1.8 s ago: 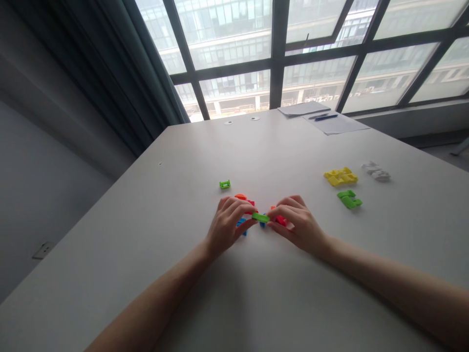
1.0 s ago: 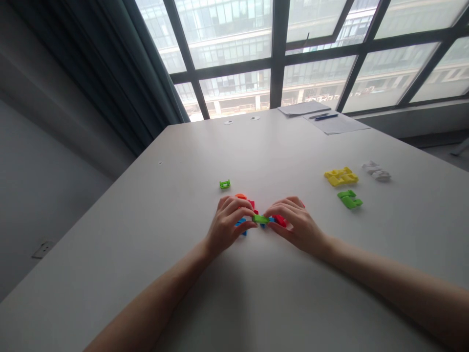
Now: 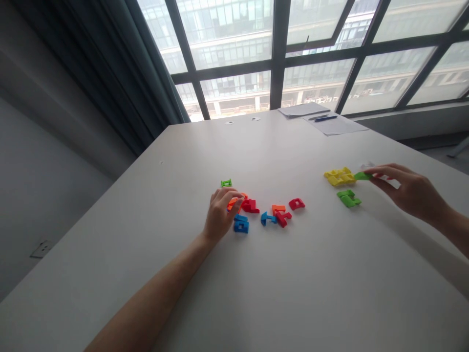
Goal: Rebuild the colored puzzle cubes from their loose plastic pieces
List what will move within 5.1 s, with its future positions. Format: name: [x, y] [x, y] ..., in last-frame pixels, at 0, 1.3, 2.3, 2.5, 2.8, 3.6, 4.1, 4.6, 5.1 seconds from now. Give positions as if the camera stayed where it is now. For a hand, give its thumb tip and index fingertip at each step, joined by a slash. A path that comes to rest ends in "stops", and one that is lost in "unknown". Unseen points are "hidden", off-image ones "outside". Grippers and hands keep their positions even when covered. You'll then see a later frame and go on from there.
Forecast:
long green puzzle piece: [362, 176] [362, 191] stops
green puzzle piece with hole: [226, 183] [228, 183] [257, 204] [271, 217] [276, 224] [380, 190] [371, 200] stops
left hand: [242, 199]/[243, 200] [223, 192]/[228, 183] [251, 200]/[250, 204] [266, 210]/[264, 217] [271, 216]/[270, 225] [245, 203]/[250, 203] [240, 202]/[247, 201] [240, 202]/[247, 201] [237, 200]/[244, 198]
right hand: [369, 179]/[364, 174] [321, 208]/[308, 206] [285, 219]/[278, 207] [282, 227]/[278, 213] [281, 227]/[278, 220] [381, 199]/[378, 187] [375, 207]/[372, 196] [374, 206]/[371, 194] [326, 203]/[316, 197]

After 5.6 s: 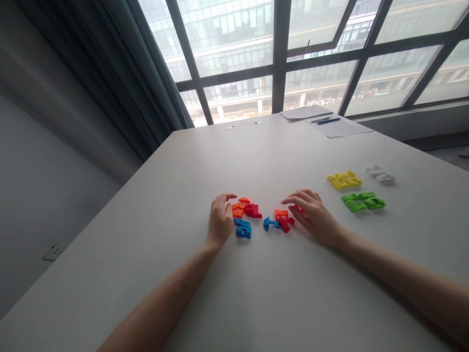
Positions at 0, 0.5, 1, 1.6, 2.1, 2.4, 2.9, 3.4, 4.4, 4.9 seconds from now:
flat orange puzzle piece: [237, 206] [237, 206] [237, 206] [234, 209] [236, 208] [238, 208] [235, 202] [266, 219] [286, 201] [290, 205]
left hand: [228, 206]/[237, 200] [229, 208]/[239, 201] [230, 209]/[237, 200] [226, 206]/[232, 200] [229, 207]/[233, 203] [232, 208]/[234, 207] [229, 200]/[229, 201] [260, 225]/[257, 220] [230, 205]/[236, 202] [232, 205]/[237, 204]
right hand: [290, 208]/[283, 207] [288, 211]/[284, 212] [290, 208]/[286, 209] [290, 210]/[284, 208] [287, 214]/[282, 211] [288, 212]/[283, 208] [290, 210]/[285, 208] [287, 217]/[283, 214] [294, 205]/[293, 205] [297, 209]/[295, 208]

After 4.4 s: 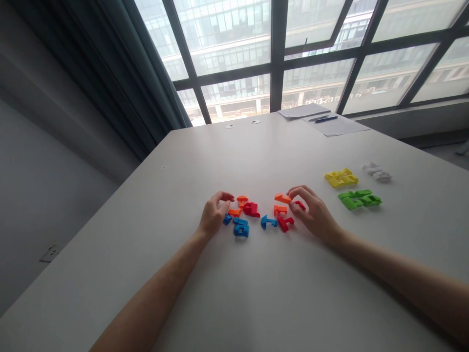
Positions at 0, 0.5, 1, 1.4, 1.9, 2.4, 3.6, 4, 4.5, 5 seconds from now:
flat orange puzzle piece: [283, 198] [287, 202] [364, 219] [374, 222] [371, 222] hidden [369, 222] stops
T-shaped orange puzzle piece: [234, 212] [234, 212] [234, 212] [234, 212] [234, 212] [235, 212] [239, 206] [266, 227] [269, 230] [271, 229]
left hand: [228, 203]/[234, 200] [230, 203]/[235, 202] [230, 203]/[235, 202] [230, 203]/[235, 202] [230, 203]/[235, 203] [237, 207]/[242, 196] [246, 206]/[241, 206] [272, 238]/[269, 224] [277, 244]/[267, 216] [274, 240]/[270, 224]
right hand: [291, 203]/[291, 202] [294, 207]/[293, 206] [377, 225]/[370, 217] [389, 226]/[379, 217] [381, 226]/[374, 219] [336, 229]/[325, 225] [286, 229]/[274, 230] [288, 223]/[281, 222] [281, 235]/[280, 235] [283, 232]/[282, 233]

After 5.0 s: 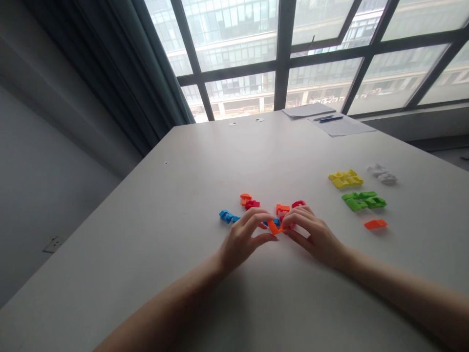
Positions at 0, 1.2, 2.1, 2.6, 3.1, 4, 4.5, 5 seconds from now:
T-shaped orange puzzle piece: [274, 228] [277, 230] [278, 230] [279, 227] [279, 230] [335, 196] [396, 239] [389, 239]
left hand: [276, 239]/[273, 223] [280, 242]/[270, 232] [278, 239]/[274, 237] [281, 242]/[273, 216] [282, 241]/[273, 227] [264, 222]/[269, 219] stops
right hand: [286, 231]/[285, 232] [286, 235]/[282, 227] [286, 230]/[284, 226] [286, 226]/[284, 225] [283, 231]/[285, 227] [343, 195]/[341, 191] [410, 244]/[390, 235] [403, 245]/[390, 234]

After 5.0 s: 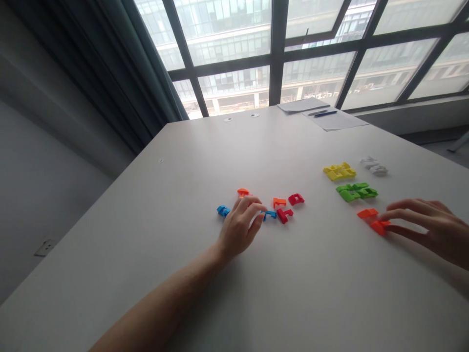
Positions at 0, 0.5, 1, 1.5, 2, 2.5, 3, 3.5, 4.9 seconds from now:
T-shaped orange puzzle piece: [380, 227] [374, 221] stops
notched orange puzzle piece: [243, 193] [243, 193] [243, 193] [242, 194] [241, 195] [240, 196] [270, 215] [282, 232] [301, 211]
right hand: [393, 231]/[380, 222] [380, 224]/[376, 214] [377, 221]/[366, 209] [370, 225]/[353, 212] [291, 223]/[277, 220] [296, 219]/[284, 217] [292, 219]/[287, 221] [281, 237]/[283, 243] [313, 214]/[305, 210]

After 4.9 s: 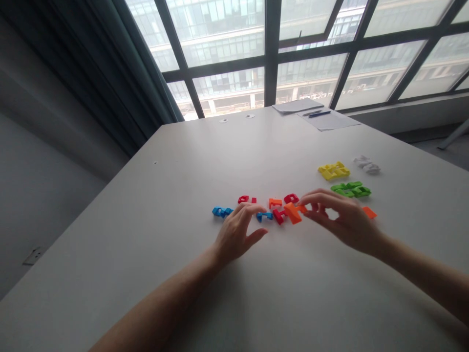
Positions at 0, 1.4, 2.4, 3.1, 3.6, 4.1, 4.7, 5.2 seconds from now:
notched orange puzzle piece: [295, 212] [378, 211] stops
blocky orange puzzle piece: [276, 203] [276, 203] [276, 203] [276, 203] [284, 193] [394, 218] [387, 230] [375, 227]
left hand: [268, 230]/[266, 213] [260, 222]/[266, 213] [260, 220]/[265, 211] [260, 219]/[267, 212] [257, 217]/[264, 210] stops
right hand: [307, 214]/[300, 210] [381, 219]/[367, 203] [383, 218]/[368, 204] [283, 206]/[280, 204] [288, 194]/[287, 192] [420, 221]/[400, 214] [398, 236]/[384, 226] [385, 233]/[377, 226]

